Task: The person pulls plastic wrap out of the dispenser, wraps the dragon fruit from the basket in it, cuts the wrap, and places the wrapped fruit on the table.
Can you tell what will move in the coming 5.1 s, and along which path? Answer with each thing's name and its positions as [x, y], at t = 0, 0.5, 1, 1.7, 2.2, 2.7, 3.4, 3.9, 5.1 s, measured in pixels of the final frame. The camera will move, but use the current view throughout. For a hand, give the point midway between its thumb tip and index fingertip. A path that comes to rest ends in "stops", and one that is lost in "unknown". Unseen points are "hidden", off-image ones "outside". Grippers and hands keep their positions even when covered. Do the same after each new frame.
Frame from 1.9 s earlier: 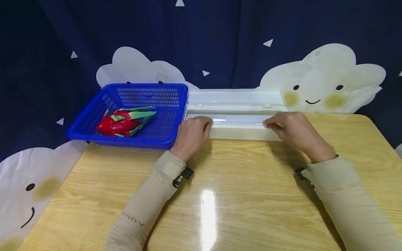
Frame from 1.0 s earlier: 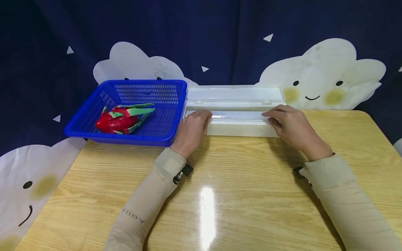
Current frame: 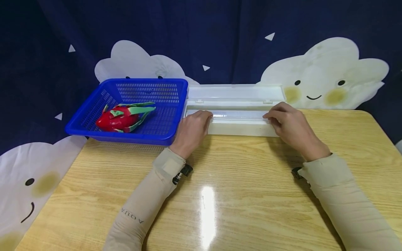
left hand: [213, 116] [213, 117] [212, 117] [212, 119] [211, 122] [211, 123] [211, 123] [210, 123] [211, 127]
right hand: [269, 117] [269, 118] [270, 118] [272, 120] [272, 124] [272, 124] [273, 125] stops

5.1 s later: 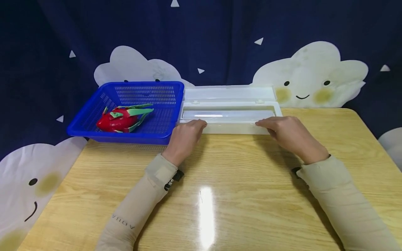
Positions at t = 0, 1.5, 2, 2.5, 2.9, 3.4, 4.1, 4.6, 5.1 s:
clear plastic wrap: [231, 119] [230, 122] [230, 123] [229, 124] [231, 124] [231, 125] [230, 126] stops
left hand: [206, 126] [203, 131] [204, 132] [202, 134] [202, 135] [202, 137] [202, 139] stops
right hand: [265, 125] [265, 130] [264, 131] [264, 132] [265, 133] [265, 135] [265, 137] [265, 139] [267, 141]

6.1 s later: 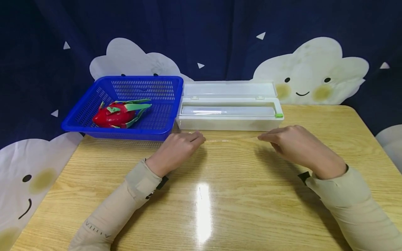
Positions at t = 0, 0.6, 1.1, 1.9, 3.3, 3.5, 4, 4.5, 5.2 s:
clear plastic wrap: [231, 126] [231, 127] [231, 128] [230, 129] [231, 132] [230, 133] [230, 134] stops
left hand: [202, 141] [202, 142] [202, 143] [201, 146] [200, 151] [200, 151] [199, 154] [199, 157] [197, 161]
right hand: [267, 140] [267, 142] [268, 143] [267, 146] [265, 153] [264, 152] [268, 158] [269, 160] [269, 164]

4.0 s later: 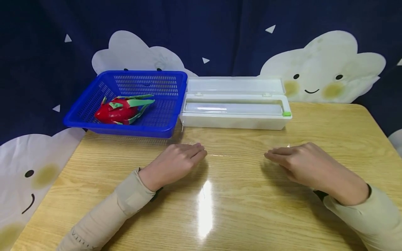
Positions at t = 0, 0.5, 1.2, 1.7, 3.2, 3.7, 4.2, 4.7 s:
clear plastic wrap: [235, 133] [236, 135] [236, 136] [236, 137] [235, 140] stops
left hand: [203, 153] [202, 156] [201, 160] [200, 162] [197, 172] [197, 175] [198, 178] [197, 179]
right hand: [275, 159] [276, 161] [276, 165] [278, 168] [275, 178] [275, 180] stops

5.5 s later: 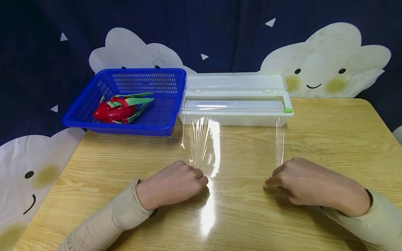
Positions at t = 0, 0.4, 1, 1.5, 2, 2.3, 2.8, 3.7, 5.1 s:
clear plastic wrap: [235, 143] [235, 144] [235, 145] [235, 146] [235, 147] [235, 147] [235, 149] [235, 150] [235, 153]
left hand: [197, 182] [197, 185] [197, 188] [197, 190] [198, 193] [198, 194] [199, 196] [202, 200] [202, 206]
right hand: [275, 187] [273, 188] [275, 192] [281, 193] [280, 195] [281, 196] [282, 197] [282, 199] [282, 205]

